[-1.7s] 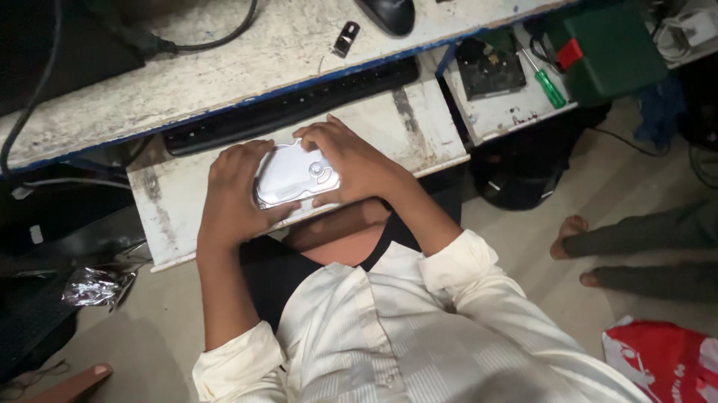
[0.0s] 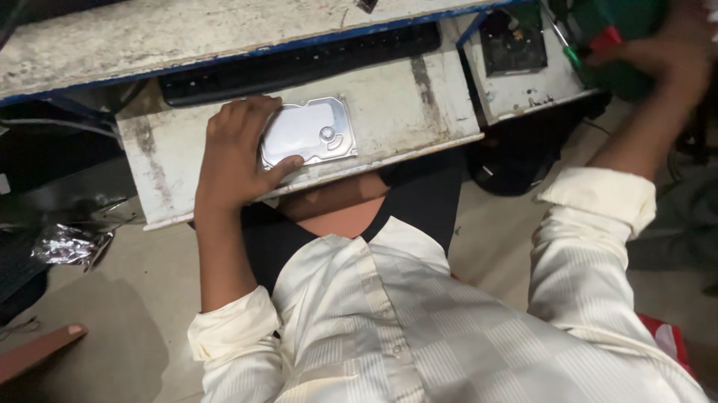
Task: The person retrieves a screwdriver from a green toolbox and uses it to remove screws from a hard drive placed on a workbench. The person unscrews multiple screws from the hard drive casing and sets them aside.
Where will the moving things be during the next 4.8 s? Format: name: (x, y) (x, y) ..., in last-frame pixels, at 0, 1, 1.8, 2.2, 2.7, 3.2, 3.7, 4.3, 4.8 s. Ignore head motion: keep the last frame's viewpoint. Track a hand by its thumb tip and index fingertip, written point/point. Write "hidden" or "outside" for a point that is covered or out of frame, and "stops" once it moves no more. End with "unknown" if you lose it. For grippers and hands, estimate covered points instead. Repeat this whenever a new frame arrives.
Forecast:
silver hard drive: (306, 133) hidden (289, 164) stops
green toolbox with red latch: (628, 39) (304, 128) (284, 118) (286, 110) (300, 103) (313, 109) (305, 100) (306, 98) (314, 94)
left hand: (302, 164)/(277, 102) (286, 147)/(257, 80) (287, 135)/(246, 73) (274, 124)/(241, 70) (272, 115)/(241, 64) (291, 124)/(257, 68) (296, 144)/(245, 61) (288, 132)/(244, 100) (272, 134)/(266, 116)
right hand: (590, 59)/outside (335, 172)/(305, 120) (320, 119)/(315, 84) (320, 104)/(312, 71) (322, 93)/(306, 60) (338, 75)/(329, 70) (353, 62)/(343, 68) (381, 3)/(393, 6) (419, 57)/(380, 20)

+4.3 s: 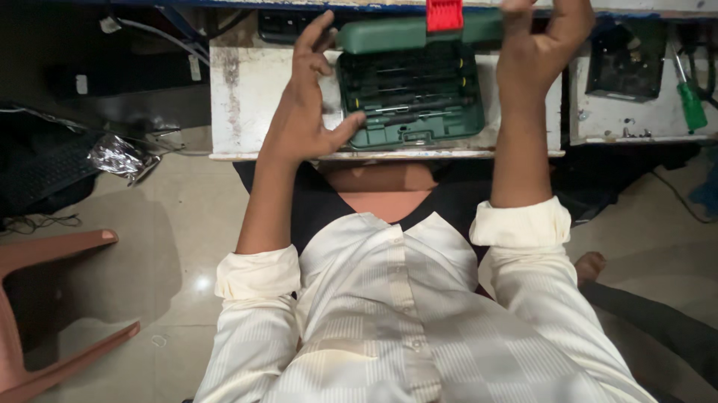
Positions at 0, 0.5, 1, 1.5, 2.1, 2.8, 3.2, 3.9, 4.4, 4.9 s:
thin dark-handled precision screwdriver: (404, 111) (398, 109) (399, 109) (340, 104) (313, 92) (334, 116) (337, 118) (342, 124) (343, 130) (334, 117)
left hand: (364, 113)/(334, 70) (346, 111)/(346, 91) (346, 106)/(353, 76) (287, 77)/(295, 76) (244, 63)/(271, 53) (284, 64)/(296, 92) (291, 64)/(300, 93) (301, 70)/(306, 94) (307, 74)/(311, 96) (297, 64)/(309, 90)
right hand: (505, 5)/(511, 12) (527, 71)/(492, 23) (529, 71)/(486, 30) (522, 60)/(489, 24) (420, 120)/(451, 102) (424, 156)/(431, 137) (395, 156)/(421, 117) (384, 142)/(405, 113) (384, 143)/(403, 115) (395, 142)/(415, 121)

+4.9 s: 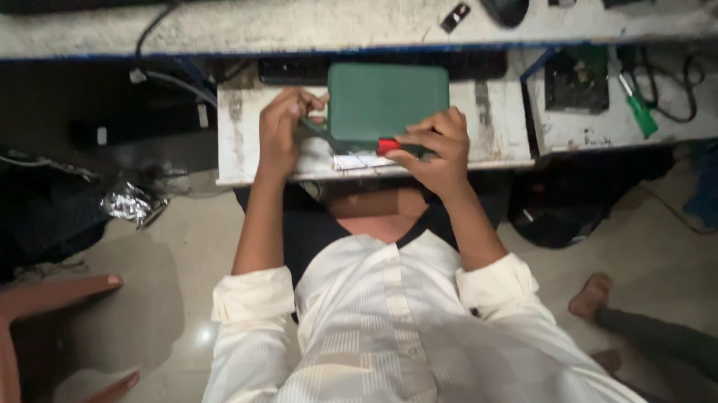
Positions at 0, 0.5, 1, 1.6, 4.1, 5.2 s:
silver hard drive: (368, 159) (368, 159) (368, 159) (368, 159) (367, 118) (366, 121)
green toolbox with red latch: (388, 106) (401, 106) (612, 114) (617, 83) stops
thin dark-handled precision screwdriver: (328, 137) (327, 136) (337, 130) (344, 119) (398, 84) (391, 89)
left hand: (294, 94)/(305, 117) (285, 99)/(294, 119) (299, 98)/(305, 113) (305, 97)/(307, 109) (341, 122)/(339, 90) (342, 118)/(340, 97)
right hand: (384, 157)/(399, 138) (449, 117)/(470, 90) (683, 141)/(680, 130) (556, 81)/(564, 96) (395, 53)/(403, 57) (376, 88)/(399, 57)

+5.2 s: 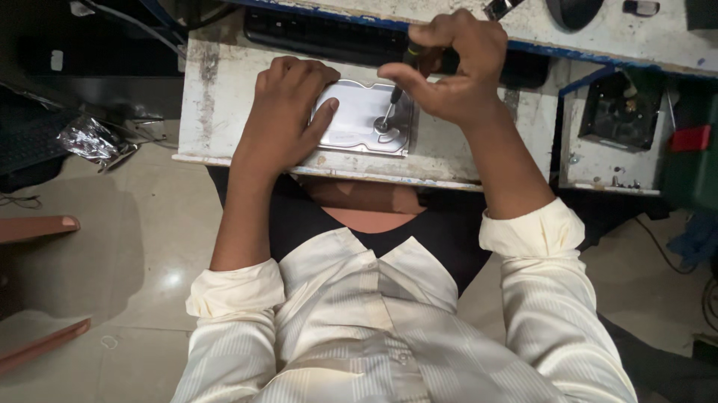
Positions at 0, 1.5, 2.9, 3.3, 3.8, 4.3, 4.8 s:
left hand: (334, 105)/(335, 77) (336, 108)/(334, 75) (356, 81)/(364, 64) (381, 93)/(395, 84) (389, 100)/(395, 84) (389, 99)/(388, 86) (393, 107)/(391, 84)
right hand: (381, 78)/(417, 42) (399, 94)/(407, 81) (395, 66)/(383, 45) (402, 82)/(387, 47) (399, 80)/(390, 57) (394, 86)/(387, 49) (392, 82)/(383, 49)

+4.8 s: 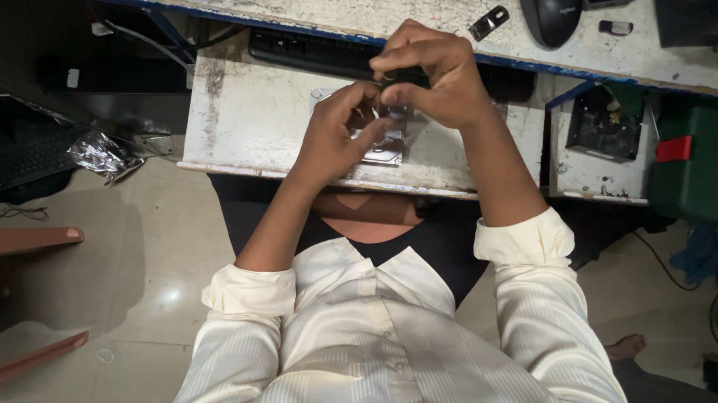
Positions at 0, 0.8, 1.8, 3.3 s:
thin dark-handled precision screwdriver: (384, 93) (379, 95) (423, 63) (389, 105)
left hand: (386, 119)/(383, 98) (383, 114)/(376, 95) (310, 82)/(333, 94) (332, 119)/(337, 90)
right hand: (382, 96)/(374, 65) (381, 93)/(368, 64) (408, 56)/(393, 42) (385, 84)/(386, 66)

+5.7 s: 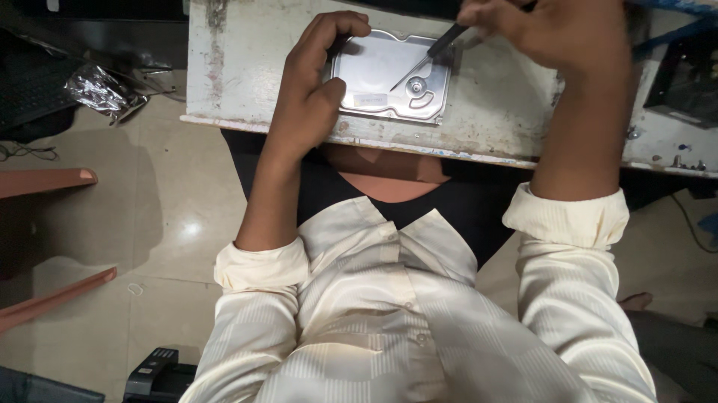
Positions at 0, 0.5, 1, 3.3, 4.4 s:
thin dark-handled precision screwdriver: (438, 48) (431, 58) hidden (512, 37) hidden
left hand: (333, 91)/(361, 33) (333, 92)/(364, 37) (334, 93)/(363, 38) (352, 87)/(391, 50) (355, 102)/(394, 73)

